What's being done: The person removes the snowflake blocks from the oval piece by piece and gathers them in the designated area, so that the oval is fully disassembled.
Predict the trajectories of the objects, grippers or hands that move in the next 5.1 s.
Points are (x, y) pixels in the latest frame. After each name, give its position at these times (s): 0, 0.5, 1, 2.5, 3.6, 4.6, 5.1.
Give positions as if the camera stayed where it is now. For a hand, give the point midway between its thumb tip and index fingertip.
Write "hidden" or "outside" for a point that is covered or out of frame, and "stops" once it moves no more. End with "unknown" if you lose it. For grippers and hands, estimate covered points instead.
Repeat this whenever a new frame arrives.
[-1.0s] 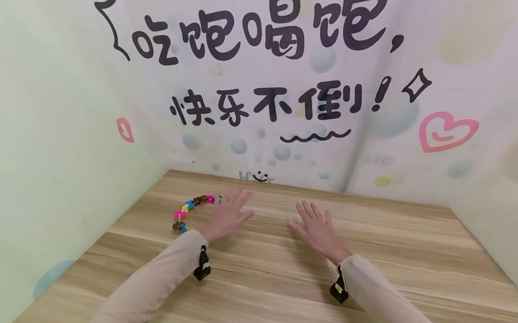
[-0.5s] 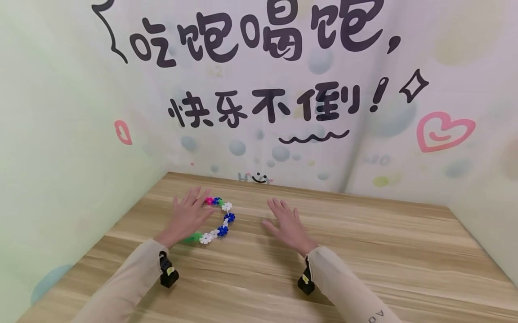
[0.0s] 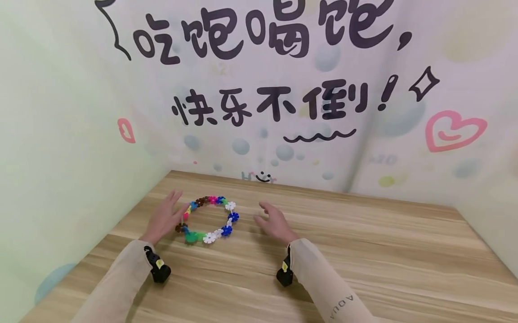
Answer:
multicolored snowflake block ring: (208, 220) (208, 220) (207, 219) (255, 224) (297, 234) stops
dark blue snowflake block: (221, 200) (221, 200) (220, 199) (262, 204) (302, 213) stops
light green snowflake block: (226, 203) (226, 203) (225, 202) (268, 206) (309, 216) stops
white snowflake block: (231, 206) (231, 206) (230, 205) (274, 211) (316, 221) stops
left hand: (185, 199) (177, 207) (179, 212) (226, 218) (267, 226) (266, 210) (274, 202)
right hand: (256, 209) (243, 211) (236, 214) (281, 221) (326, 233) (325, 214) (311, 202)

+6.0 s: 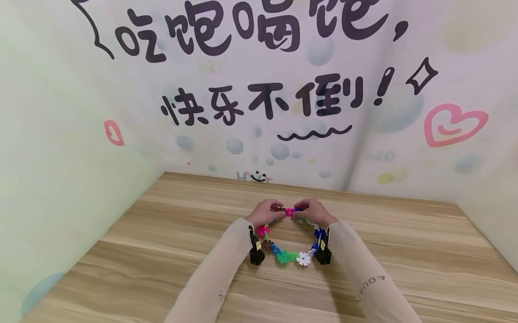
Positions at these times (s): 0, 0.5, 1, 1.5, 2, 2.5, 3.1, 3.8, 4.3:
multicolored snowflake block ring: (291, 237) (291, 238) (292, 239) (292, 240) (291, 239) (290, 235) (289, 230) stops
dark blue snowflake block: (298, 210) (298, 210) (298, 210) (299, 207) (299, 206) (298, 201) stops
left hand: (283, 209) (284, 211) (285, 210) (284, 208) (284, 204) (282, 201) (281, 198) (283, 196) (289, 200)
right hand: (292, 211) (291, 212) (292, 210) (293, 208) (293, 206) (293, 201) (295, 197) stops

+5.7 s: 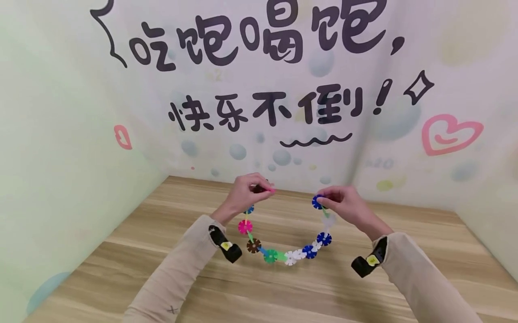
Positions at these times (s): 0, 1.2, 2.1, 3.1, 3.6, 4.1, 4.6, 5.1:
multicolored snowflake block ring: (286, 229) (292, 224) (294, 224) (296, 221) (301, 226) (325, 224) (321, 226) (319, 227)
dark blue snowflake block: (318, 202) (303, 199) (299, 199) (294, 193) (295, 194) (262, 178) (262, 209) (253, 226)
light green snowflake block: (325, 212) (313, 208) (310, 208) (304, 196) (306, 196) (330, 192) (325, 196) (325, 196)
white snowflake block: (329, 221) (322, 215) hidden (314, 197) (317, 196) (343, 195) stops
left hand: (276, 193) (290, 205) (296, 199) (290, 194) (293, 194) (262, 177) (263, 208) (254, 226)
right hand: (315, 198) (303, 198) (298, 198) (302, 198) (303, 197) (326, 194) stops

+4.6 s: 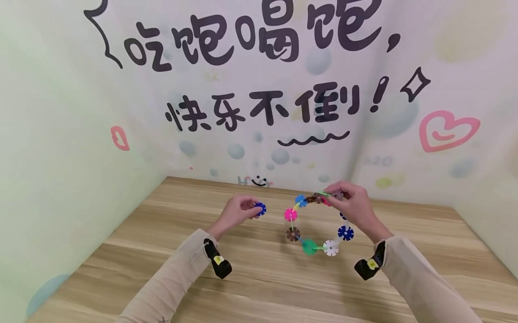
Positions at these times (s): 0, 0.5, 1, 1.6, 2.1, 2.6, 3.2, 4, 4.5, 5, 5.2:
multicolored snowflake block ring: (319, 224) (317, 225) (317, 225) (315, 228) (310, 232) (307, 233) (304, 234) (300, 232) (297, 232) (314, 227) (308, 226)
dark blue snowflake block: (260, 209) (251, 226) (250, 229) stops
light green snowflake block: (323, 195) (323, 195) (323, 196) (320, 197) (312, 201) (308, 203) (306, 204) (301, 203) (299, 202) (261, 180) (261, 190)
white snowflake block: (338, 195) (337, 196) (336, 196) (333, 197) (326, 200) (321, 203) (317, 205) (312, 204) (309, 204) (326, 195) (324, 196)
left hand: (261, 207) (252, 225) (251, 227) (253, 222) (275, 212) (302, 201) (300, 202) (300, 202) (299, 202) (258, 182) (257, 192)
right hand: (324, 196) (324, 197) (323, 197) (320, 198) (314, 202) (309, 203) (307, 202) (309, 202) (308, 203) (324, 193) (324, 194)

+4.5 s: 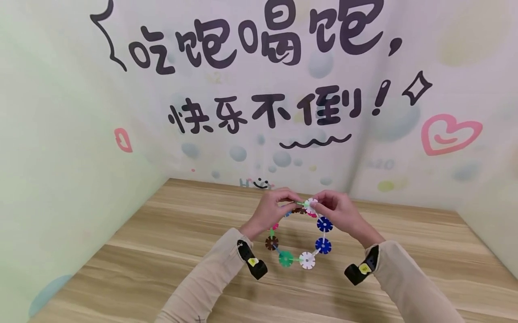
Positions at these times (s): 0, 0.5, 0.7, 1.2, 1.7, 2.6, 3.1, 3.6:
multicolored snowflake block ring: (299, 234) (316, 230) (310, 228) (317, 232) (315, 237) (315, 237) (312, 239) (307, 235)
light green snowflake block: (301, 205) (262, 183) (262, 192) (245, 218) (240, 230) stops
white snowflake block: (311, 206) (328, 198) (326, 198) (332, 204) (327, 207) (325, 208) (316, 212) (308, 213)
left hand: (301, 204) (260, 185) (259, 194) (244, 219) (239, 228) (241, 223) (271, 216) (300, 212)
right hand: (309, 205) (326, 196) (326, 196) (330, 202) (326, 206) (323, 207) (316, 211) (307, 212)

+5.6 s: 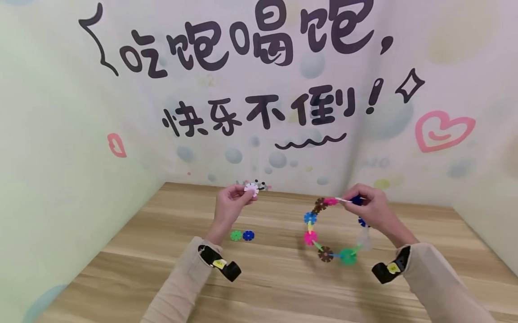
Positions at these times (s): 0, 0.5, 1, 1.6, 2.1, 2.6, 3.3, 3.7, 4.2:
multicolored snowflake block ring: (337, 230) (339, 232) (336, 235) (334, 235) (332, 236) (328, 237) (318, 238) (309, 240) (304, 240)
white snowflake block: (252, 189) (242, 210) (232, 220) (237, 222) stops
left hand: (254, 192) (243, 210) (234, 220) (237, 222) (239, 223) (239, 219) (280, 212) (300, 211) (299, 210)
right hand: (339, 202) (342, 203) (338, 206) (335, 206) (334, 207) (331, 207) (317, 209) (307, 212) (303, 211)

